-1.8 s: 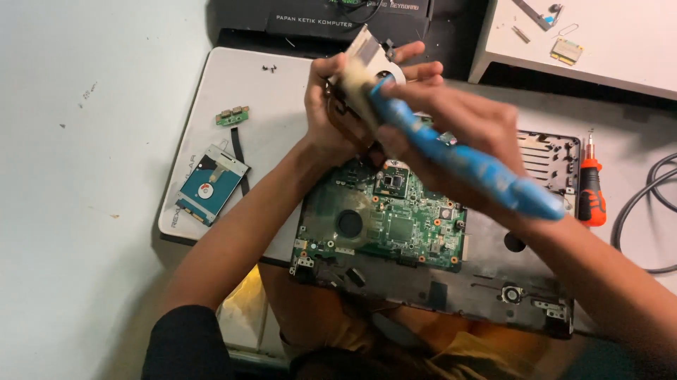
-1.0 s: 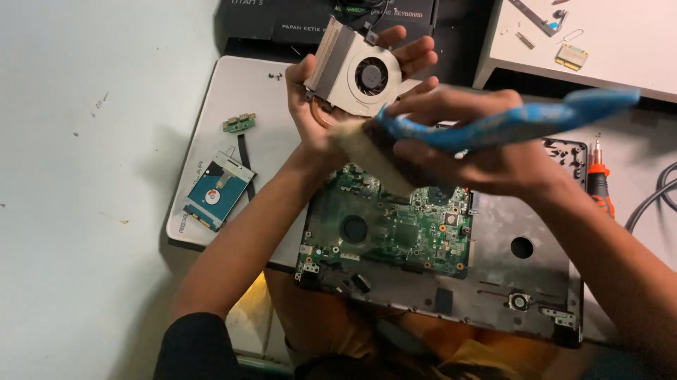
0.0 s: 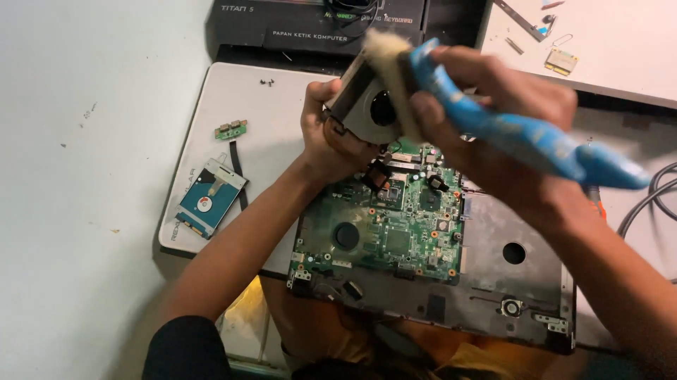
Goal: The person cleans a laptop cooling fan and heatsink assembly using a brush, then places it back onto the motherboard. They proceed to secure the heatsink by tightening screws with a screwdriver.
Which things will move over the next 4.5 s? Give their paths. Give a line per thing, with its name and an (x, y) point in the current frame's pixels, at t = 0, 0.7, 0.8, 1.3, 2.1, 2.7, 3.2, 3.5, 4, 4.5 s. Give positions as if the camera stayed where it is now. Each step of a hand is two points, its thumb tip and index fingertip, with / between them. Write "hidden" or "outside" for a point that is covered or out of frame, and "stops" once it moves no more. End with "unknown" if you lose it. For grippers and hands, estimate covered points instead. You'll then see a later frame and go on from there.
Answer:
blue-handled paintbrush: (476, 118) (471, 116) (477, 114) (456, 152) (444, 157) (429, 168) outside outside outside (672, 285)
laptop cooling fan and heatsink assembly: (367, 108) (363, 107) (364, 106) (365, 103) (356, 96) (368, 102) (361, 89) (376, 100) (338, 83) (427, 155)
left hand: (336, 84)/(385, 82) (348, 96)/(364, 130) (349, 97)/(380, 107) (343, 97)/(412, 56) (331, 78)/(407, 53) (349, 80)/(419, 71) (321, 62)/(412, 46) (338, 70)/(424, 66) (290, 67)/(373, 39) (445, 192)/(462, 110)
right hand: (423, 94)/(433, 66) (428, 118)/(435, 90) (425, 112)/(433, 85) (402, 149)/(393, 119) (398, 139)/(376, 124) (422, 116)/(377, 120) (662, 61)/outside outside outside (443, 146)/(443, 98)

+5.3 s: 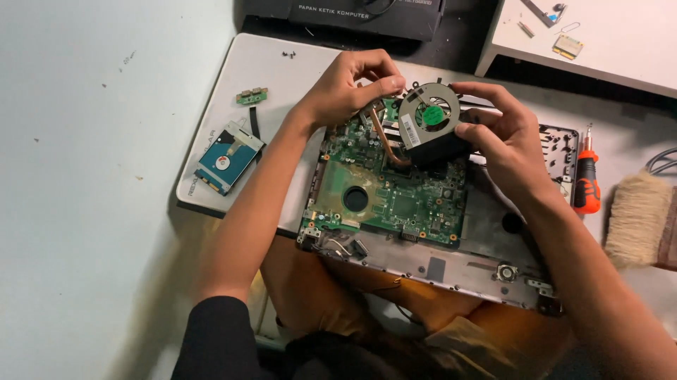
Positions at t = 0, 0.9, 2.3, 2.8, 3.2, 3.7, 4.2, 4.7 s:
laptop cooling fan and heatsink assembly: (425, 125) (398, 162) (364, 186) (369, 142) (342, 191) (347, 183) (352, 181) (353, 184)
left hand: (403, 83)/(401, 90) (363, 102)/(359, 107) (331, 135)/(340, 141) (330, 153)/(334, 126) (319, 149)/(351, 144) (331, 151)/(333, 141) (346, 178)/(335, 144) (365, 213)/(340, 148)
right hand: (459, 127)/(453, 88) (435, 167)/(418, 112) (391, 179)/(373, 144) (404, 154)/(406, 116) (401, 198)/(389, 134) (401, 178)/(393, 148) (404, 172)/(393, 147) (404, 172)/(394, 147)

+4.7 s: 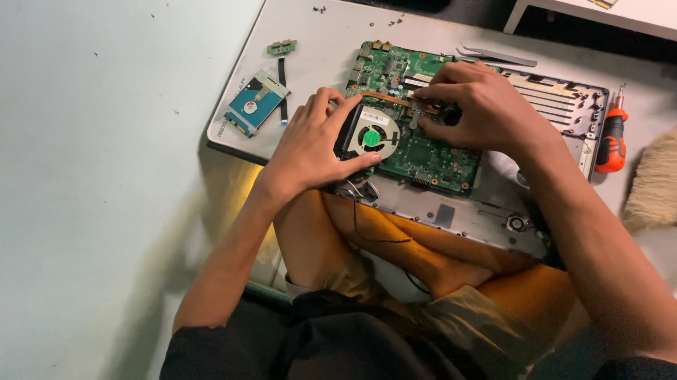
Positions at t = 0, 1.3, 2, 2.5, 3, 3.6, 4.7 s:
left hand: (380, 157)/(361, 94) (377, 167)/(356, 103) (377, 166)/(359, 103) (373, 162)/(359, 105) (361, 134)/(372, 92) (344, 143)/(362, 120) (348, 155)/(366, 122)
right hand: (422, 122)/(414, 97) (419, 121)/(411, 102) (422, 123)/(412, 102) (420, 125)/(411, 101) (421, 119)/(410, 101) (422, 121)/(412, 103) (601, 139)/(631, 156)

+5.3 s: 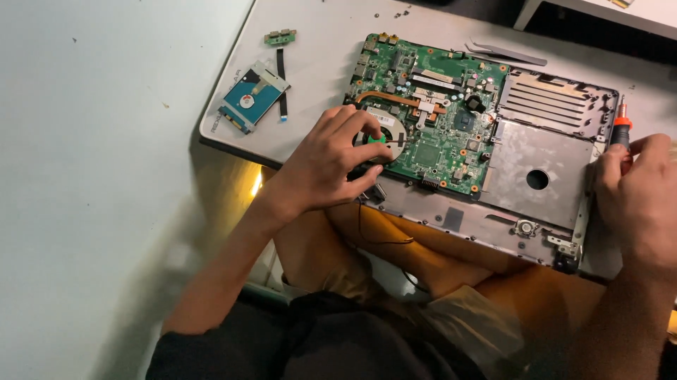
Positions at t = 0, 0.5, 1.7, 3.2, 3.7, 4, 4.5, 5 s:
orange and black screwdriver: (620, 137) (617, 143) (470, 144) outside (489, 48) (496, 43) (502, 36) (499, 44)
left hand: (380, 166)/(387, 156) (339, 143)/(353, 137) (401, 153)/(410, 121) (400, 148)/(416, 125) (409, 137)/(418, 123) outside outside outside/(412, 0)
right hand: (619, 147)/(633, 157) (625, 158)/(622, 160) (498, 163)/(504, 162) (541, 8)/(551, 24) (482, 53)/(500, 57) (492, 51)/(508, 56) (510, 49)/(521, 55) (511, 50)/(523, 59)

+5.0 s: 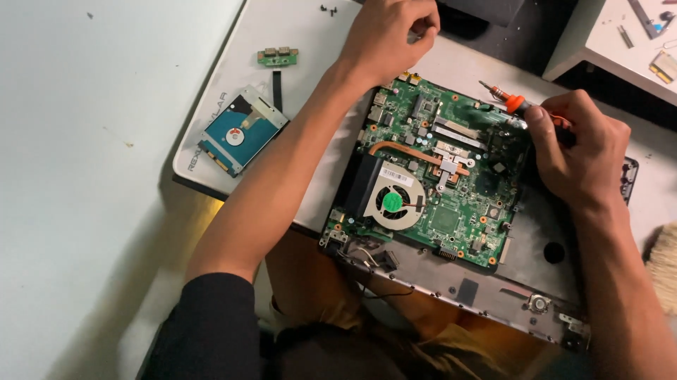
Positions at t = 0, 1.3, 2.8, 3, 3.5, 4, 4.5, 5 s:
orange and black screwdriver: (531, 112) (537, 138) (528, 127) (524, 123) (516, 124) (518, 126) (513, 137) (508, 140)
left hand: (433, 27)/(432, 34) (466, 154)/(465, 156) (494, 166)/(509, 143) (483, 158)/(500, 151) (476, 153)/(486, 155) (473, 165)/(479, 154) (471, 156)/(480, 157) (484, 158)/(490, 156)
right hand: (535, 109)/(545, 118) (554, 117)/(569, 115) (495, 108)/(559, 156) (505, 129)/(536, 122) (499, 126)/(528, 117) (484, 130)/(530, 128) (467, 135)/(524, 123) (470, 134)/(521, 122)

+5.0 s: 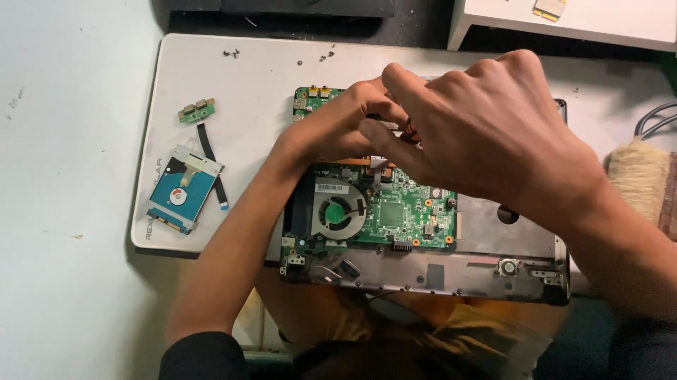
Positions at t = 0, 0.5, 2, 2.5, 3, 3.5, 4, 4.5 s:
orange and black screwdriver: (408, 129) (394, 126) (386, 135) (382, 117) (376, 121) (375, 113) (342, 112) (356, 115)
left hand: (403, 148)/(408, 145) (413, 154)/(406, 144) (395, 153)/(410, 139) (362, 142)/(365, 133) (358, 144)/(359, 140) (356, 150)/(368, 126) (359, 138)/(358, 124) (360, 145)/(367, 139)
right hand: (370, 135)/(417, 108) (367, 116)/(393, 100) (361, 125)/(398, 114) (363, 120)/(383, 111) (360, 129)/(381, 114) (343, 117)/(401, 105) (302, 128)/(347, 95) (316, 137)/(386, 112)

